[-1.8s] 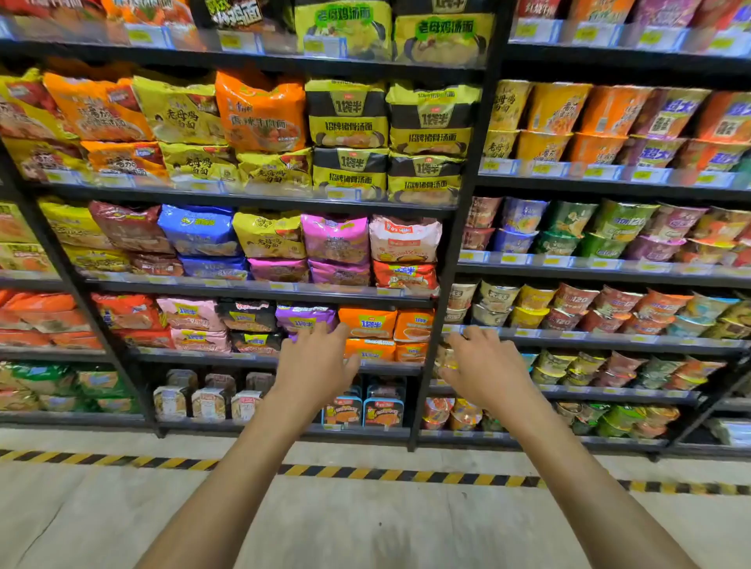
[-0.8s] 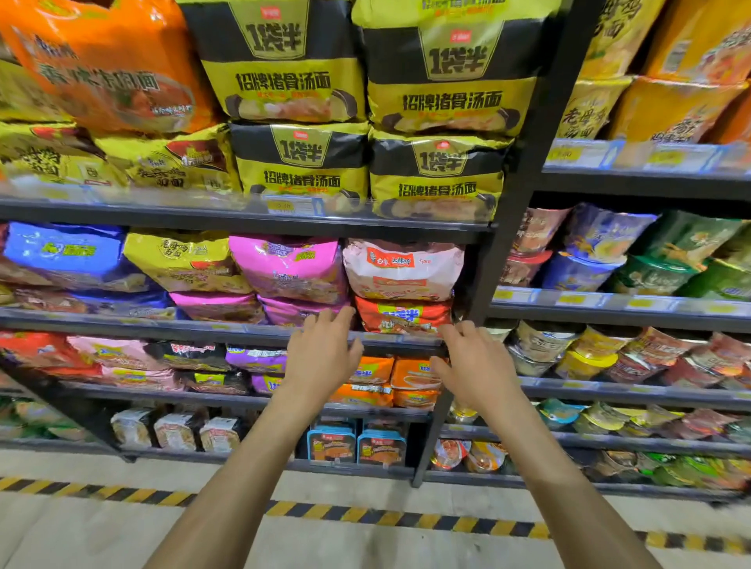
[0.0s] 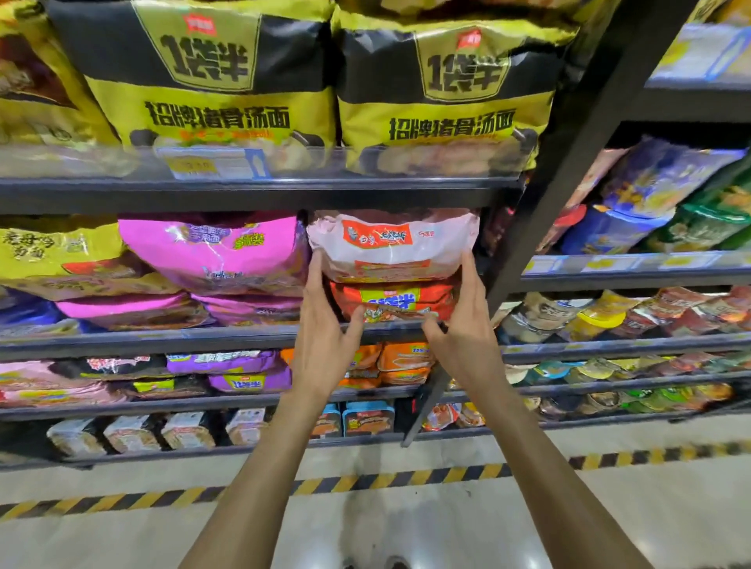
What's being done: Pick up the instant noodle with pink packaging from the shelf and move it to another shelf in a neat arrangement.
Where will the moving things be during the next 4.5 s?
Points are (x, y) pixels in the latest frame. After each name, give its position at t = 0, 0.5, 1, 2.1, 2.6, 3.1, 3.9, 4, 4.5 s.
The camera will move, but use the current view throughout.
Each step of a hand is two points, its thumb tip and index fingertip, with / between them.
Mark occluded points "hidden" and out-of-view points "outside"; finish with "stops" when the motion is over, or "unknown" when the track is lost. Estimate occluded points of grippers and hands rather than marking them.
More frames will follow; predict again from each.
pale pink instant noodle multipack: (392, 245) (395, 244) (391, 260) (409, 276) (406, 334) outside hidden hidden hidden
left hand: (360, 305)/(315, 247) (368, 295)/(321, 244) (360, 294)/(319, 245) (384, 321)/(328, 259) (366, 411)/(298, 342) outside unknown
right hand: (431, 313)/(466, 249) (414, 288)/(461, 232) (411, 288)/(458, 242) (433, 323)/(477, 254) (437, 410)/(479, 314) outside unknown

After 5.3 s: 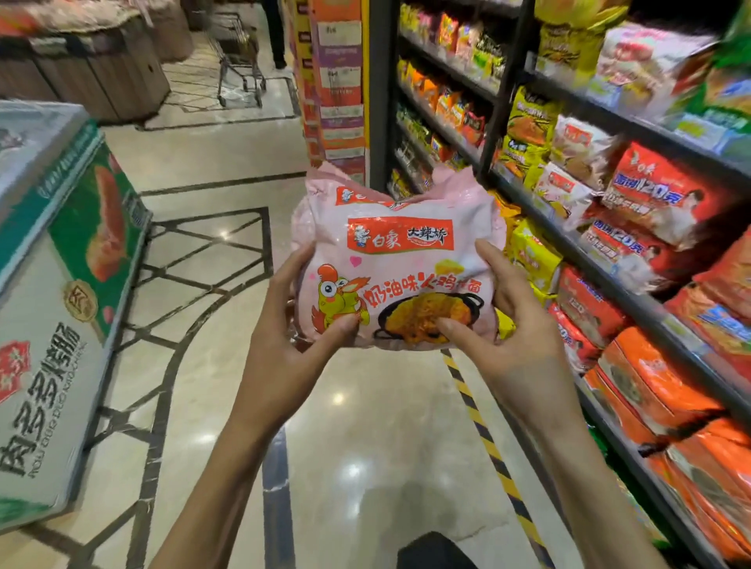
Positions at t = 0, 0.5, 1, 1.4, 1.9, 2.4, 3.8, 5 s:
pale pink instant noodle multipack: (399, 258) (416, 159) (451, 137) (504, 129) (576, 111) (671, 32) (742, 32) (745, 31)
left hand: (356, 319)/(314, 243) (380, 157)/(361, 112) (399, 116)/(394, 83) (427, 96)/(433, 63) (468, 74)/(476, 27) (539, 22)/outside (607, 37)/outside (628, 3)/outside
right hand: (442, 324)/(477, 244) (431, 163)/(456, 112) (439, 123)/(466, 83) (456, 105)/(489, 62) (496, 87)/(533, 35) (577, 37)/outside (663, 61)/outside (676, 26)/outside

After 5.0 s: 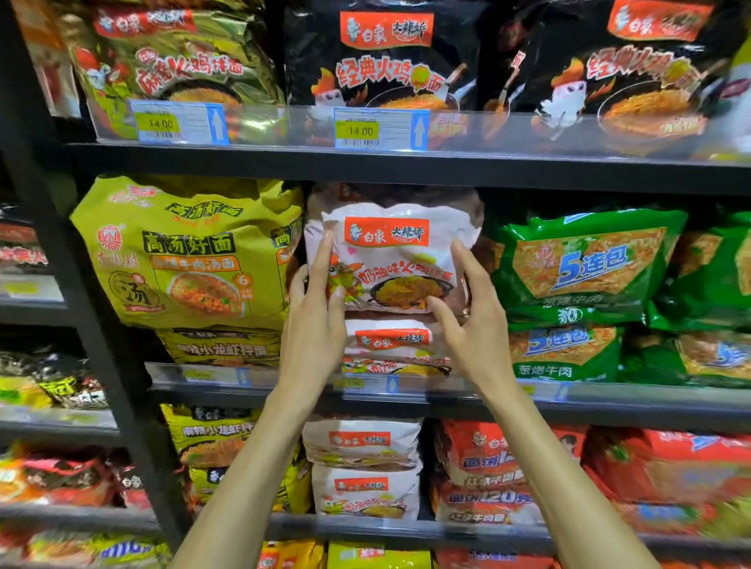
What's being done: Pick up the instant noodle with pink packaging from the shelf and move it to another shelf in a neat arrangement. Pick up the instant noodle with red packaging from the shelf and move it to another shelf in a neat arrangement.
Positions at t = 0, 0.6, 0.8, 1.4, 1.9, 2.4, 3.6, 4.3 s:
left hand: (338, 285)/(323, 231) (345, 300)/(324, 237) (349, 304)/(323, 236) (341, 327)/(332, 274) (349, 365)/(347, 323) (412, 413)/(409, 354) outside outside
right hand: (433, 301)/(456, 242) (438, 302)/(459, 242) (440, 307)/(458, 244) (453, 327)/(459, 260) (446, 386)/(446, 319) (505, 453)/(507, 377) outside outside

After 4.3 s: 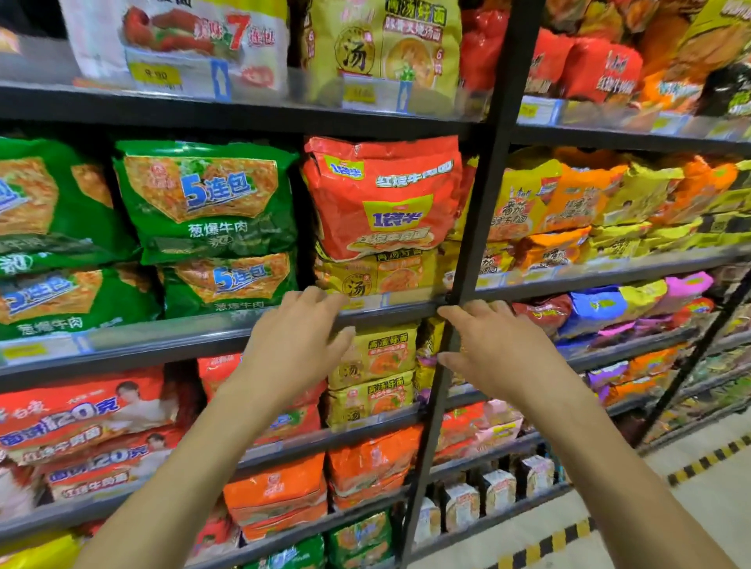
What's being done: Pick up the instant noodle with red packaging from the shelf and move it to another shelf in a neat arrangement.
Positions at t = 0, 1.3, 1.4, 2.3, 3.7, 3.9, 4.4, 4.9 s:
red instant noodle multipack: (385, 196) (367, 201) (374, 203) (392, 214) outside outside outside outside
left hand: (355, 323)/(346, 295) (360, 239)/(318, 191) (369, 235)/(333, 185) (368, 251)/(328, 194) outside outside outside outside
right hand: (436, 349)/(440, 301) (424, 249)/(455, 185) (431, 250)/(467, 186) (450, 269)/(478, 193) outside outside outside outside

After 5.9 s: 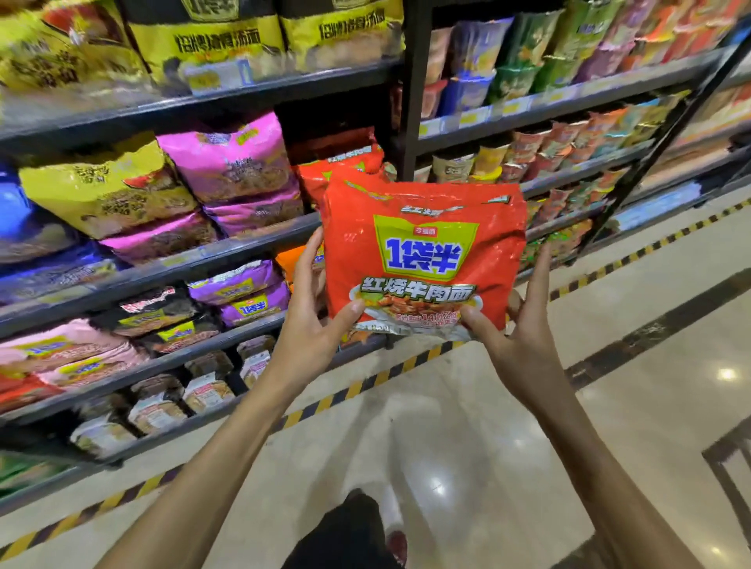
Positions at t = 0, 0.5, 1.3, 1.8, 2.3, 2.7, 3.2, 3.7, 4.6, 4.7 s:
red instant noodle multipack: (420, 255) (386, 187) (347, 146) (338, 149) (336, 135) (335, 134) (337, 135) stops
left hand: (359, 294)/(317, 229) (354, 225)/(316, 175) (331, 190)/(300, 149) (320, 191)/(297, 159) (320, 150)/(291, 123) (318, 147)/(290, 122) (319, 154)/(289, 126) (326, 170)/(293, 136) (313, 226)/(299, 208) (313, 234)/(299, 218)
right hand: (465, 310)/(540, 240) (430, 217)/(433, 191) (390, 171)/(406, 128) (382, 176)/(386, 133) (368, 147)/(383, 118) (367, 142)/(381, 116) (366, 148)/(382, 121) (368, 164)/(382, 125) (380, 203)/(376, 185) (385, 208)/(381, 189)

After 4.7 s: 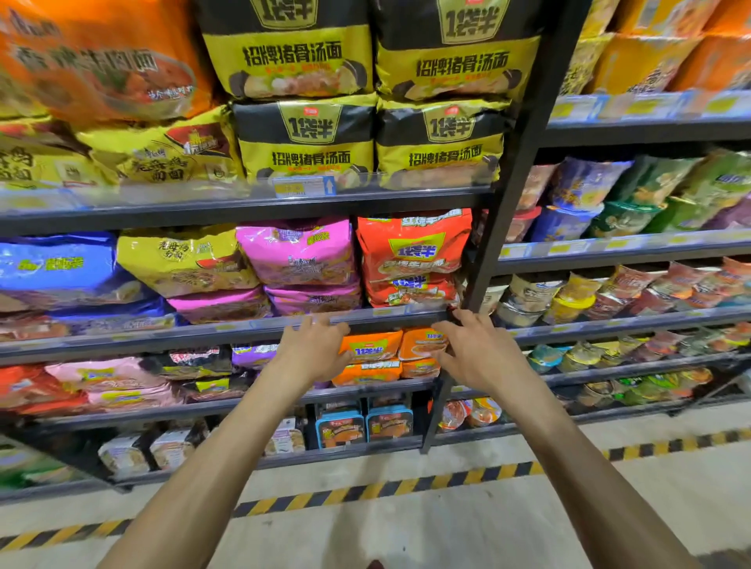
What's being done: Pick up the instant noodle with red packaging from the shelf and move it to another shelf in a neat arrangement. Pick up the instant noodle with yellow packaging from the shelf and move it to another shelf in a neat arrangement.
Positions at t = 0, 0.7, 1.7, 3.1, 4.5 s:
left hand: (350, 352)/(343, 328) (243, 490)/(230, 434) unknown
right hand: (435, 348)/(436, 320) (348, 512)/(351, 436) outside unknown

